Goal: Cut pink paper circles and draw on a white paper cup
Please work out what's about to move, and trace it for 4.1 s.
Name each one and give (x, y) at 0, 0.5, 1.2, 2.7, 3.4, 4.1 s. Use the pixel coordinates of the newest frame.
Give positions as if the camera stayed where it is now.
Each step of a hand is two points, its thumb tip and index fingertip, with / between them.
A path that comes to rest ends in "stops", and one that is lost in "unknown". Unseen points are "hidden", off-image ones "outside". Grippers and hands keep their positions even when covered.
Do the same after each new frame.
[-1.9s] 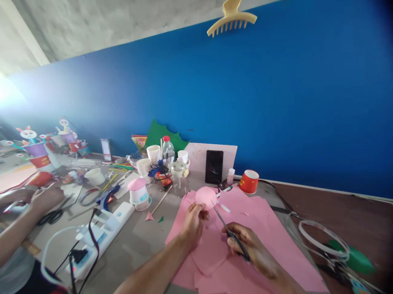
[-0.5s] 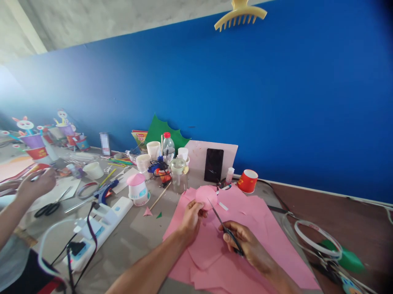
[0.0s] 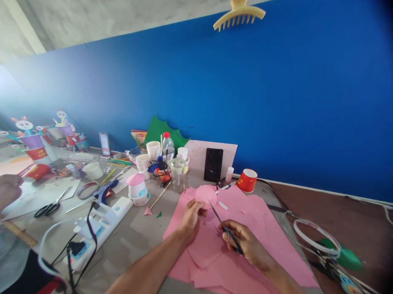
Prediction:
pink paper circle: (206, 196) (205, 196) (201, 193) (218, 235) (220, 238) (223, 235)
black-handled scissors: (225, 229) (225, 229) (237, 221) (240, 214) stops
pink and white glue tube: (230, 174) (230, 174) (230, 174) (230, 174) (229, 170) (263, 212)
left hand: (204, 203)/(202, 206) (203, 202)/(203, 205) (201, 200)/(200, 204) (207, 224)/(216, 224) (211, 229)/(217, 226) (205, 225)/(218, 227)
right hand: (221, 231)/(219, 232) (220, 231)/(219, 231) (230, 226)/(229, 221) (244, 197)/(244, 196) (228, 173)/(229, 175) (267, 216)/(263, 206)

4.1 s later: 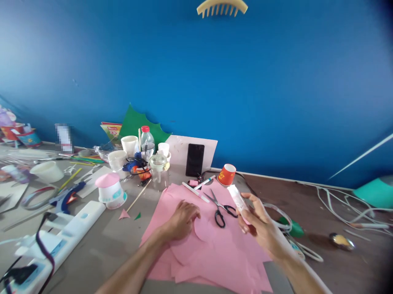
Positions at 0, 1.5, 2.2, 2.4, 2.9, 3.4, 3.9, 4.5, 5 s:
pink and white glue tube: (239, 203) (225, 227) (222, 231) (227, 224) (221, 233) (222, 230) (226, 229) (224, 228) (220, 240)
left hand: (187, 221)/(199, 221) (202, 234)/(208, 214) stops
right hand: (242, 207)/(239, 197) (222, 231)/(219, 222) (220, 233)/(217, 225) (224, 228)/(222, 219) (219, 236)/(215, 226) (219, 234)/(215, 225) (221, 233)/(217, 225) (220, 234)/(216, 226) (218, 238)/(213, 230)

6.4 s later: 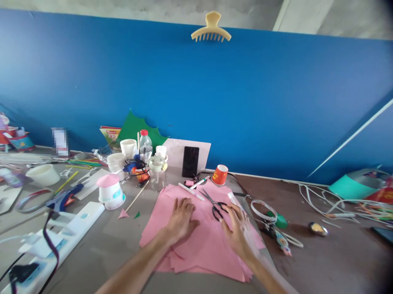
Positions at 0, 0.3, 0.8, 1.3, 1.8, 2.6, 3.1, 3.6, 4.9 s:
pink paper circle: (194, 214) (194, 213) (196, 200) (198, 203) (200, 209) (201, 213) (200, 213) (201, 214) (198, 217)
left hand: (195, 221)/(196, 213) (195, 214)/(197, 212) (196, 201)/(189, 201) (195, 199)/(191, 195) (196, 202)/(192, 202) (196, 206)/(199, 210) (193, 204)/(196, 210) (193, 206)/(196, 212) (195, 209)/(197, 212)
right hand: (224, 218)/(222, 207) (221, 216)/(219, 208) (204, 202)/(203, 208) (204, 203)/(204, 209) (207, 200)/(213, 213) (209, 203)/(202, 210) (207, 205)/(198, 204) (207, 205)/(199, 205) (203, 209)/(198, 214)

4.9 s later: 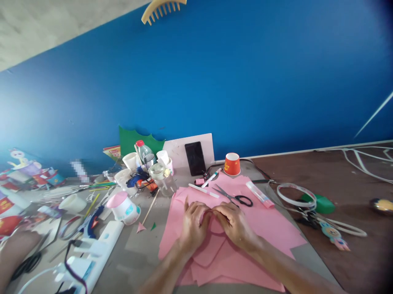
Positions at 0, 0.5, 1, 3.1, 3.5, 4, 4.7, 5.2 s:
pink paper circle: (213, 220) (210, 215) (212, 216) (212, 217) (212, 218) (212, 217) (210, 217) (216, 207)
right hand: (216, 210)/(212, 217) (215, 212)/(214, 203) (218, 210)/(211, 209) (222, 206)/(212, 202) (215, 208)/(208, 207) (215, 207)/(208, 210) (216, 210)/(208, 203) (219, 209)/(219, 201)

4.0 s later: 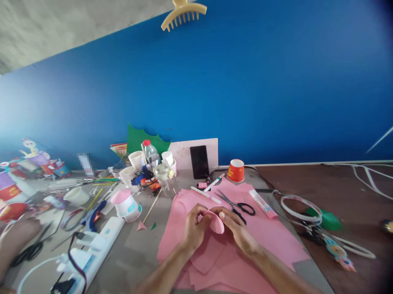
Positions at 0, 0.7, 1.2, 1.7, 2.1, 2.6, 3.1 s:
pink paper circle: (214, 221) (214, 221) (222, 211) (224, 207) (229, 202) (220, 219) (220, 219)
black-handled scissors: (235, 206) (235, 206) (235, 206) (235, 206) (229, 208) (221, 211) (224, 214)
left hand: (211, 212)/(209, 219) (207, 212)/(207, 216) (206, 210)/(207, 214) (193, 200)/(195, 211) (193, 200)/(196, 206) (193, 200)/(195, 206) (195, 202)/(196, 211)
right hand: (219, 212)/(211, 214) (220, 215)/(211, 207) (221, 214)/(222, 206) (221, 210)/(222, 205) (225, 201)/(222, 199) (237, 226)/(223, 215) (202, 178)/(200, 175)

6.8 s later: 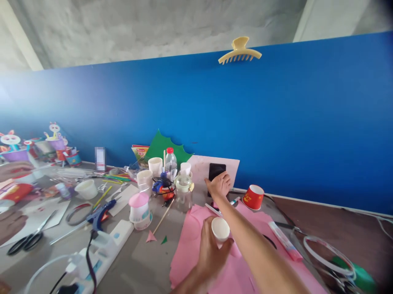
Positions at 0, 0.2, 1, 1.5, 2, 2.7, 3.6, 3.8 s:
white paper cup: (220, 231) (219, 229) (213, 224) stops
left hand: (227, 240)/(220, 222) (227, 235)/(218, 219) (223, 229)/(212, 215) stops
right hand: (208, 179)/(228, 171) (210, 179)/(229, 171) (221, 197)/(225, 185) (209, 181)/(227, 175) (211, 181)/(227, 174) (223, 195)/(216, 188) (231, 175)/(224, 164) (230, 187)/(220, 180)

